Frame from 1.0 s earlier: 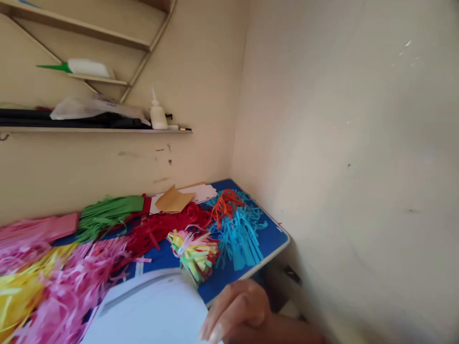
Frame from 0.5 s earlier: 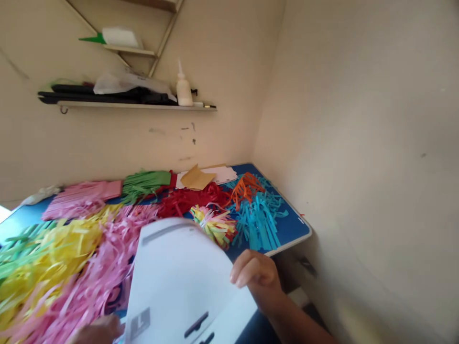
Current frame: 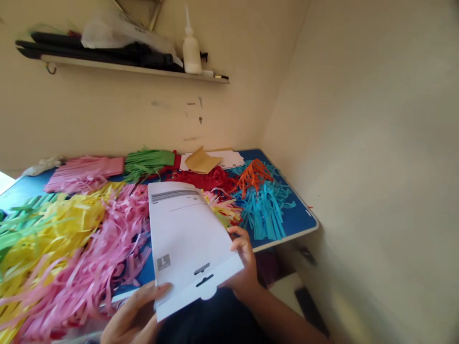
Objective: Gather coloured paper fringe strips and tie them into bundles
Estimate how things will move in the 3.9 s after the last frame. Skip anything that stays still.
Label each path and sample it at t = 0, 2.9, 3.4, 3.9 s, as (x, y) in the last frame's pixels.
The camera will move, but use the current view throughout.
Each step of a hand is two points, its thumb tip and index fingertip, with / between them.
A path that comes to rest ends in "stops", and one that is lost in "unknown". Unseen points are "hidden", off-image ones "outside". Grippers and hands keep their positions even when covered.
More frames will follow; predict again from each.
white printed tassel packet: (188, 248) (150, 213) (215, 211) (225, 308)
right hand: (216, 288)/(232, 252) (216, 263)/(234, 234) (225, 261)/(219, 261) (236, 274)/(239, 255)

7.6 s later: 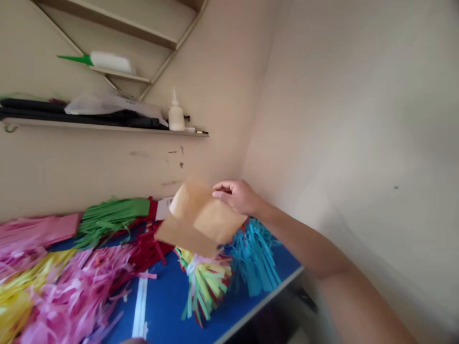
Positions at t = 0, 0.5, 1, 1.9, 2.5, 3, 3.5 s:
white printed tassel packet: hidden hidden outside outside (230, 319) (234, 318) (240, 341)
brown paper envelope: (201, 220) outside outside (222, 334) (221, 273) (227, 272) (233, 284)
right hand: (211, 192)/(209, 191) outside/(240, 336) (235, 329)/(233, 342) (224, 317)/(231, 318) (220, 334)/(227, 335) (226, 329)/(231, 334) (249, 315)/(260, 300)

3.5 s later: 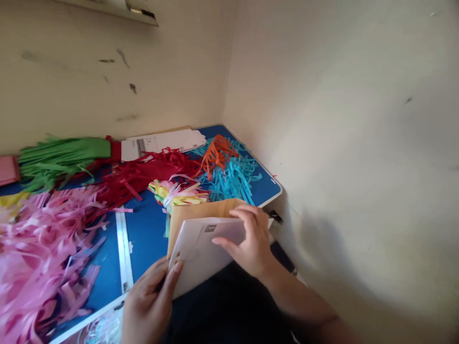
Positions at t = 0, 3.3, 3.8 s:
white printed tassel packet: (204, 250) (124, 214) (136, 211)
brown paper envelope: (201, 212) (70, 120) (70, 120)
multicoloured paper fringe bundle: (177, 195) (158, 252) (199, 232)
left hand: (183, 264)/(187, 258) (148, 253)/(157, 243) (145, 244)/(155, 224)
right hand: (212, 234)/(225, 221) (179, 246)/(165, 225) (193, 240)/(189, 239)

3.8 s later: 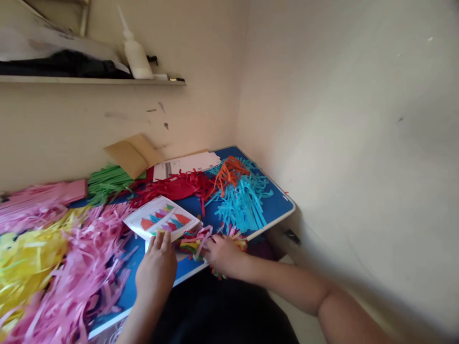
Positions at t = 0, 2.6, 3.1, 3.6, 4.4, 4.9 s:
white printed tassel packet: (162, 223) (189, 269) (152, 250) (169, 268) (190, 267) (189, 264)
multicoloured paper fringe bundle: (212, 247) hidden hidden (163, 249) (178, 245) (185, 243)
left hand: (167, 253)/(176, 235) (160, 250)/(163, 252) (120, 270)/(131, 263) (167, 288)/(161, 285) (168, 261)/(168, 259) (160, 256)/(159, 251)

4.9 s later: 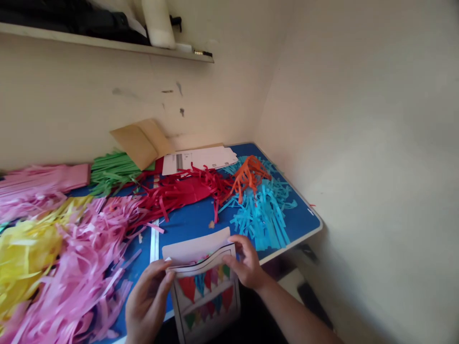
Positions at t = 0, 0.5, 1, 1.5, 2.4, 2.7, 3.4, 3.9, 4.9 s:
white printed tassel packet: (204, 289) (206, 288) (207, 293) (206, 294) (206, 302) (193, 310) (196, 314) (219, 307) (230, 302)
left hand: (170, 274)/(168, 266) (171, 268)/(178, 255) (173, 279)/(182, 271) (184, 278)/(184, 263) (200, 284)/(199, 273) (171, 300)/(160, 287) (173, 302)/(181, 299) (216, 284)/(207, 265) (219, 283)/(229, 264)
right hand: (225, 259)/(227, 241) (227, 257)/(223, 239) (229, 261)/(224, 249) (222, 264)/(217, 251) (209, 279)/(202, 277) (200, 283)/(198, 283) (209, 287)/(207, 282) (222, 275)/(220, 271) (225, 291)/(234, 262)

